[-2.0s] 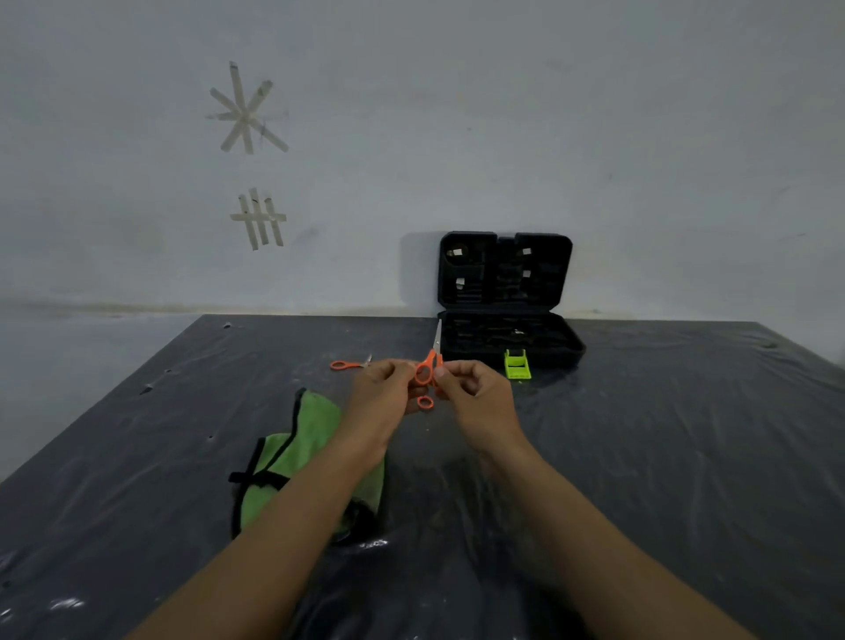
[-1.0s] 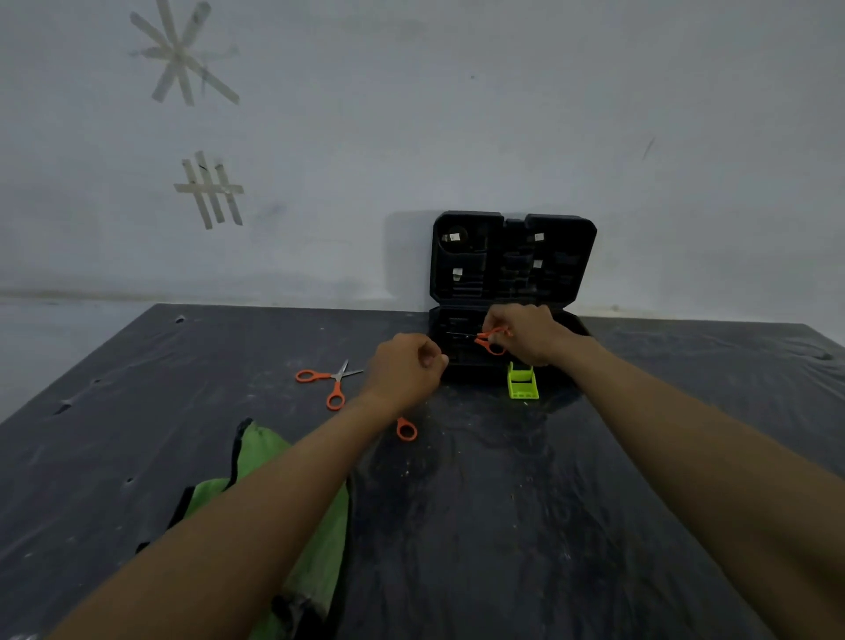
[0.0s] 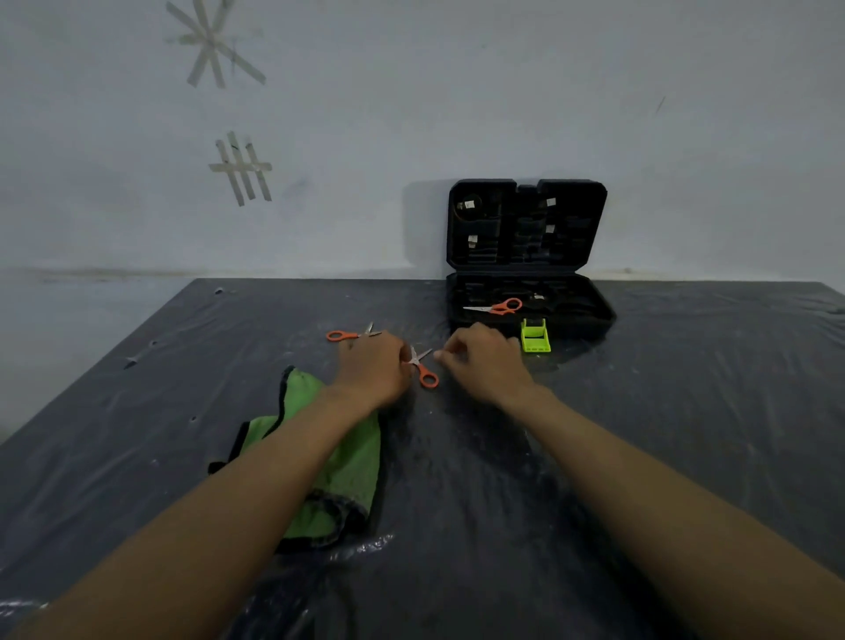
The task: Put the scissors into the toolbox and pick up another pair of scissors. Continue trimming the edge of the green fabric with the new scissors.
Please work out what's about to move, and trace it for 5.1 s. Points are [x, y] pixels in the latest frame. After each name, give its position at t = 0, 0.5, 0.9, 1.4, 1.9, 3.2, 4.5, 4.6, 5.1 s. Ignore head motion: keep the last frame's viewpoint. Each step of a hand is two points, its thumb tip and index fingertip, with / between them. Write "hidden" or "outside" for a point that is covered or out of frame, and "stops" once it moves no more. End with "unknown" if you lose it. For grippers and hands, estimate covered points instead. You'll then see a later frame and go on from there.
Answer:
small orange-handled scissors: [417, 364] [420, 363] [425, 332] [296, 340] [200, 359] [255, 373] [246, 383] [242, 381] [253, 384]
green cloth with black trim: [317, 457] [317, 457] [317, 457] [317, 457] [317, 457] [295, 466] stops
left hand: [404, 360]/[409, 358] [406, 359]/[401, 353] [419, 333]/[413, 341] [305, 336]/[302, 335] [212, 349]/[203, 357] [262, 383]/[272, 375] [253, 382]/[259, 378] [250, 379]/[256, 375] [257, 384]/[263, 385]
right hand: [436, 349]/[445, 351] [433, 369]/[438, 368] [440, 350]/[442, 346] [325, 357]/[326, 353] [282, 370]/[301, 370] [276, 381]/[281, 375] [299, 365]/[303, 367] [285, 374]/[290, 373] [292, 368]/[297, 370]

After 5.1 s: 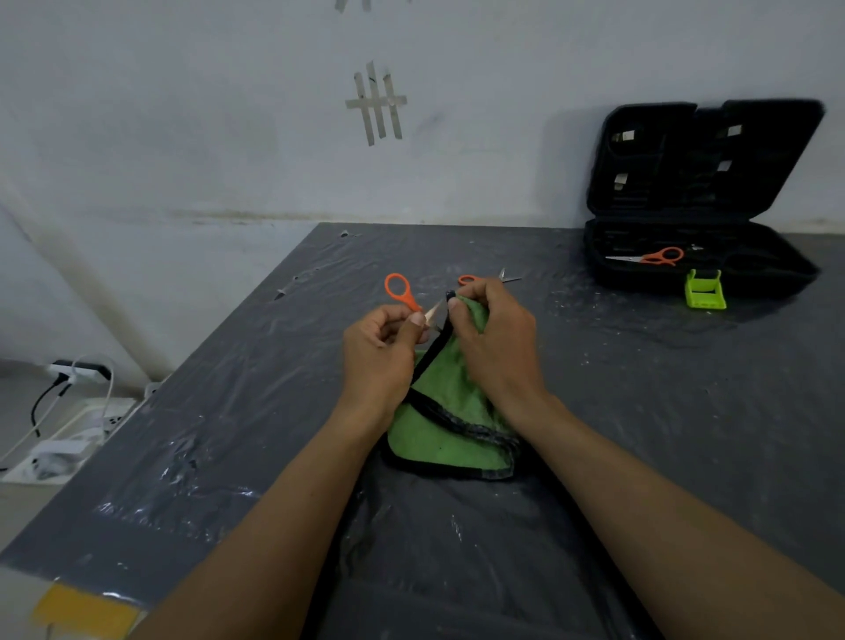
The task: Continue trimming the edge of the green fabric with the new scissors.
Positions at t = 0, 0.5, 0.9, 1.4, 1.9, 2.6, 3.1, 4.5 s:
small orange-handled scissors: [417, 313] [415, 306] [417, 308] [409, 303] [395, 297] [404, 303] [387, 289] [421, 307]
left hand: [417, 315]/[423, 316] [419, 310]/[426, 309] [418, 312]/[425, 310] [407, 309]/[411, 307] [392, 294]/[401, 283] [401, 309]/[408, 287] [391, 291]/[390, 285] [425, 314]/[435, 311]
right hand: [453, 300]/[458, 303] [436, 311]/[439, 320] [441, 313]/[447, 322] [456, 314]/[459, 323] [461, 301]/[465, 311] [457, 300]/[462, 313] [450, 302]/[454, 310] [442, 315]/[447, 326]

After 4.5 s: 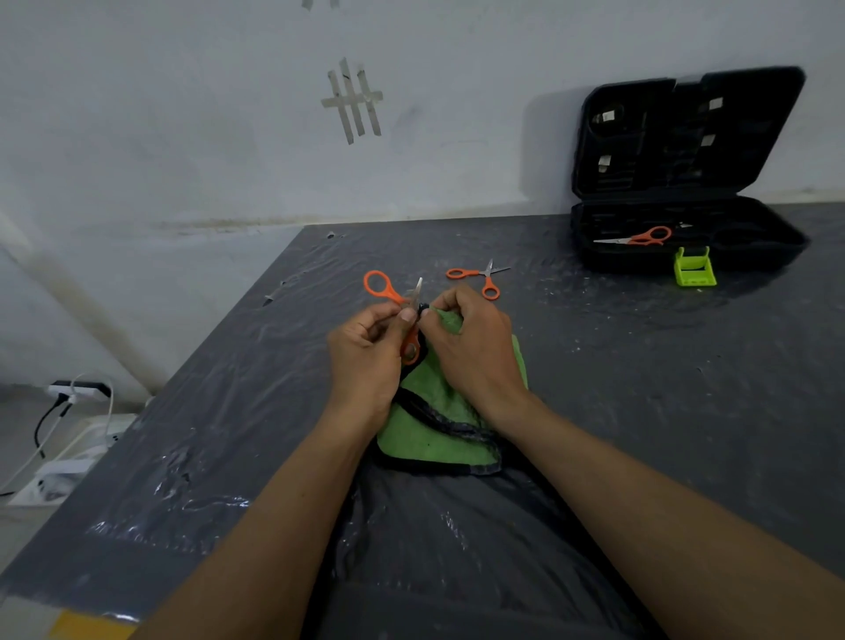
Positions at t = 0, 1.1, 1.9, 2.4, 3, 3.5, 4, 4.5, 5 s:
small orange-handled scissors: [405, 303] [399, 311] [389, 297] [396, 302] [402, 301] [401, 302] [382, 301] [400, 298] [409, 305]
left hand: [411, 311]/[419, 307] [406, 317]/[409, 312] [394, 305]/[395, 300] [401, 308]/[404, 301] [406, 309]/[408, 300] [406, 311]/[410, 306] [386, 305]/[389, 300] [401, 312]/[410, 304] [408, 316]/[420, 311]
right hand: [427, 311]/[434, 321] [418, 318]/[426, 329] [446, 297]/[445, 315] [440, 292]/[435, 294] [420, 309]/[415, 301] [421, 314]/[421, 324] [437, 310]/[438, 320] [418, 314]/[418, 295] [428, 318]/[432, 312]

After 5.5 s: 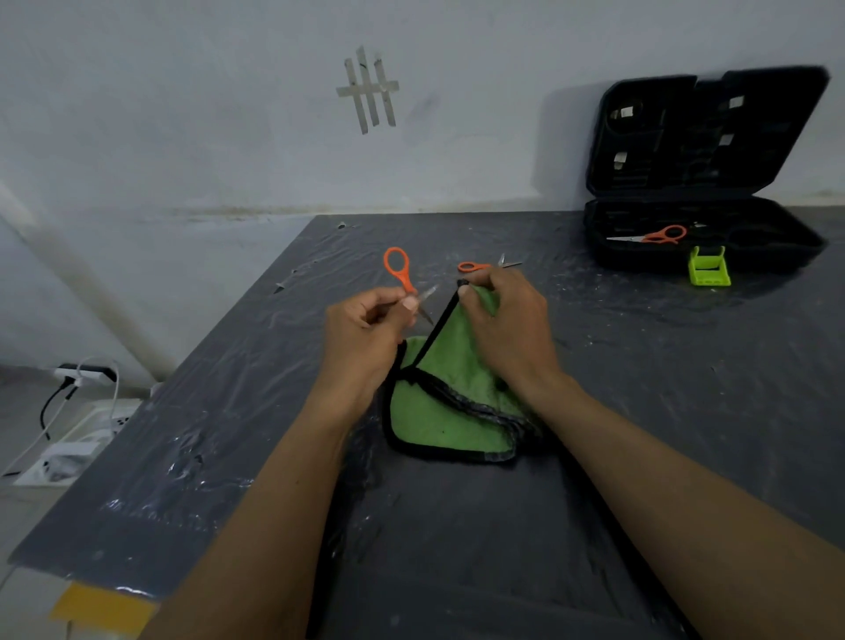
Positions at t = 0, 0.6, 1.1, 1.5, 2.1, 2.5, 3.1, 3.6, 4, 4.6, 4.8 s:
small orange-handled scissors: [411, 293] [414, 282] [414, 284] [420, 287] [396, 282] [412, 293] [411, 292] [419, 295] [413, 293] [383, 291] [380, 280]
left hand: [411, 299]/[416, 291] [416, 291]/[422, 287] [418, 293]/[423, 287] [420, 294]/[428, 287] [397, 288]/[400, 282] [415, 299]/[422, 298] [409, 300]/[418, 295] [416, 308]/[427, 302] [412, 303]/[420, 301] [387, 285]/[383, 277] [382, 275]/[362, 266]
right hand: [465, 288]/[464, 285] [446, 287]/[441, 288] [436, 295]/[437, 281] [436, 298]/[433, 302] [446, 299]/[446, 304] [438, 304]/[437, 305] [435, 302]/[437, 289] [438, 306]/[439, 301] [459, 300]/[458, 297] [436, 302]/[444, 294] [418, 283]/[421, 291]

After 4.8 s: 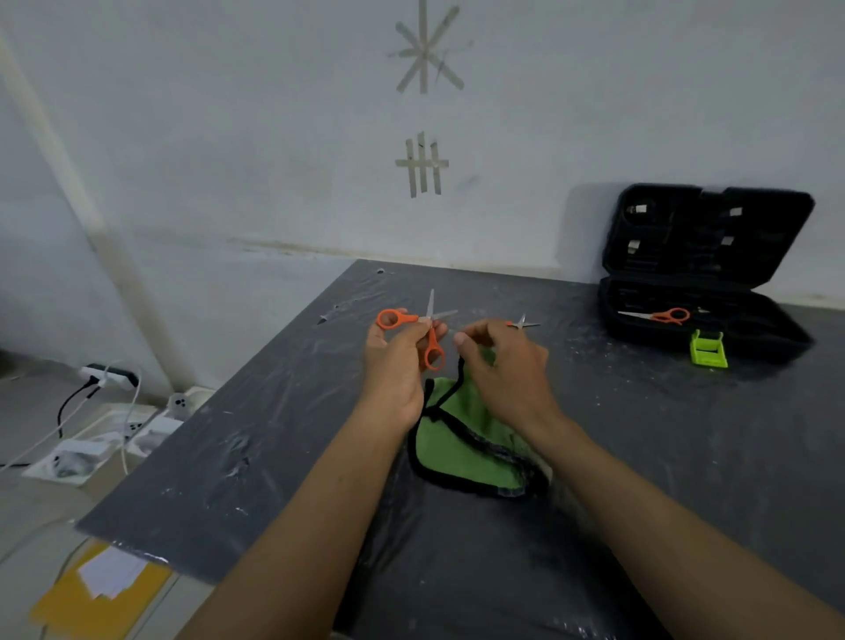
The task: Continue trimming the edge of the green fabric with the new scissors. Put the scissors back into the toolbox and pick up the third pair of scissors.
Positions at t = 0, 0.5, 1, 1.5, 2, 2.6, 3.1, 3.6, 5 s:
small orange-handled scissors: [422, 325] [415, 338] [439, 345] [443, 344] [451, 341] [443, 351] [448, 348] [436, 343] [647, 316]
left hand: [425, 321]/[409, 312] [415, 335]/[412, 322] [443, 349]/[449, 339] [445, 348]/[450, 340] [454, 354]/[457, 344] [444, 357]/[449, 346] [446, 355]/[449, 343] [440, 340]/[439, 333] [650, 344]/[636, 339]
right hand: [456, 332]/[457, 339] [474, 353]/[482, 348] [473, 337]/[479, 346] [477, 343]/[465, 356] [470, 350]/[464, 348] [476, 349]/[472, 350] [477, 353]/[472, 360] [487, 349]/[480, 353] [660, 325]/[648, 321]

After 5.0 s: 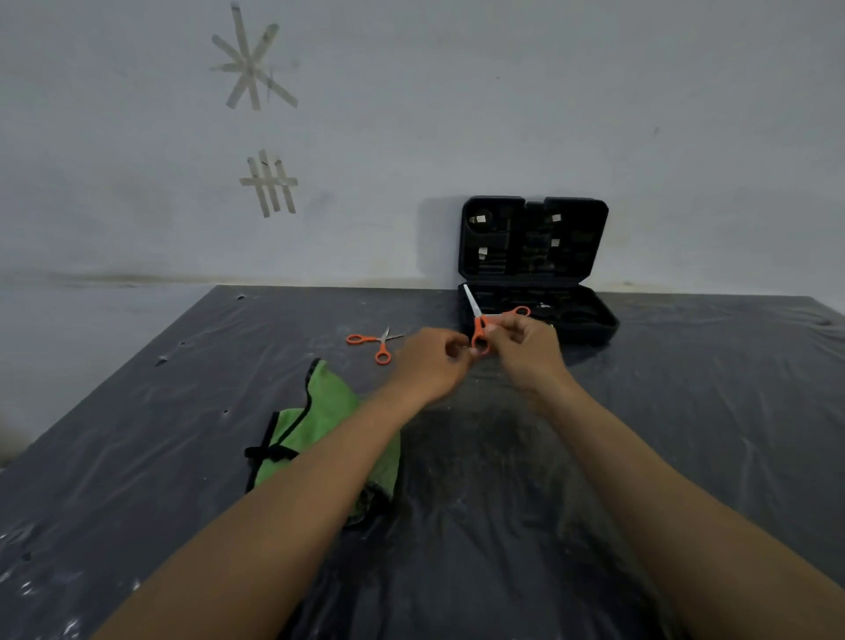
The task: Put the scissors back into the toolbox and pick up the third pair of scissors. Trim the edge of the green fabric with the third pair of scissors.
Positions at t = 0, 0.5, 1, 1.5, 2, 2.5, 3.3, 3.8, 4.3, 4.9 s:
small orange-handled scissors: [479, 321] [502, 302] [504, 311] stops
small orange-handled scissors: [378, 342] [378, 342] [378, 342] [378, 342] [379, 338] [378, 313] [267, 335] [266, 358] [284, 362] [294, 363]
left hand: [479, 347]/[473, 343] [466, 321]/[458, 320] [449, 318]/[441, 316] [374, 320]/[381, 316] [361, 338]/[361, 340] [366, 315]/[368, 317] [274, 334]/[268, 334] [270, 355]/[270, 352] [286, 364]/[291, 360] [292, 371]/[298, 360]
right hand: [490, 328]/[483, 324] [512, 290]/[500, 296] [502, 295]/[498, 289] [418, 336]/[425, 344] [379, 346]/[390, 350] [383, 336]/[378, 342] [298, 355]/[299, 352] [300, 373]/[303, 384] [311, 372]/[312, 369] [311, 373]/[313, 370]

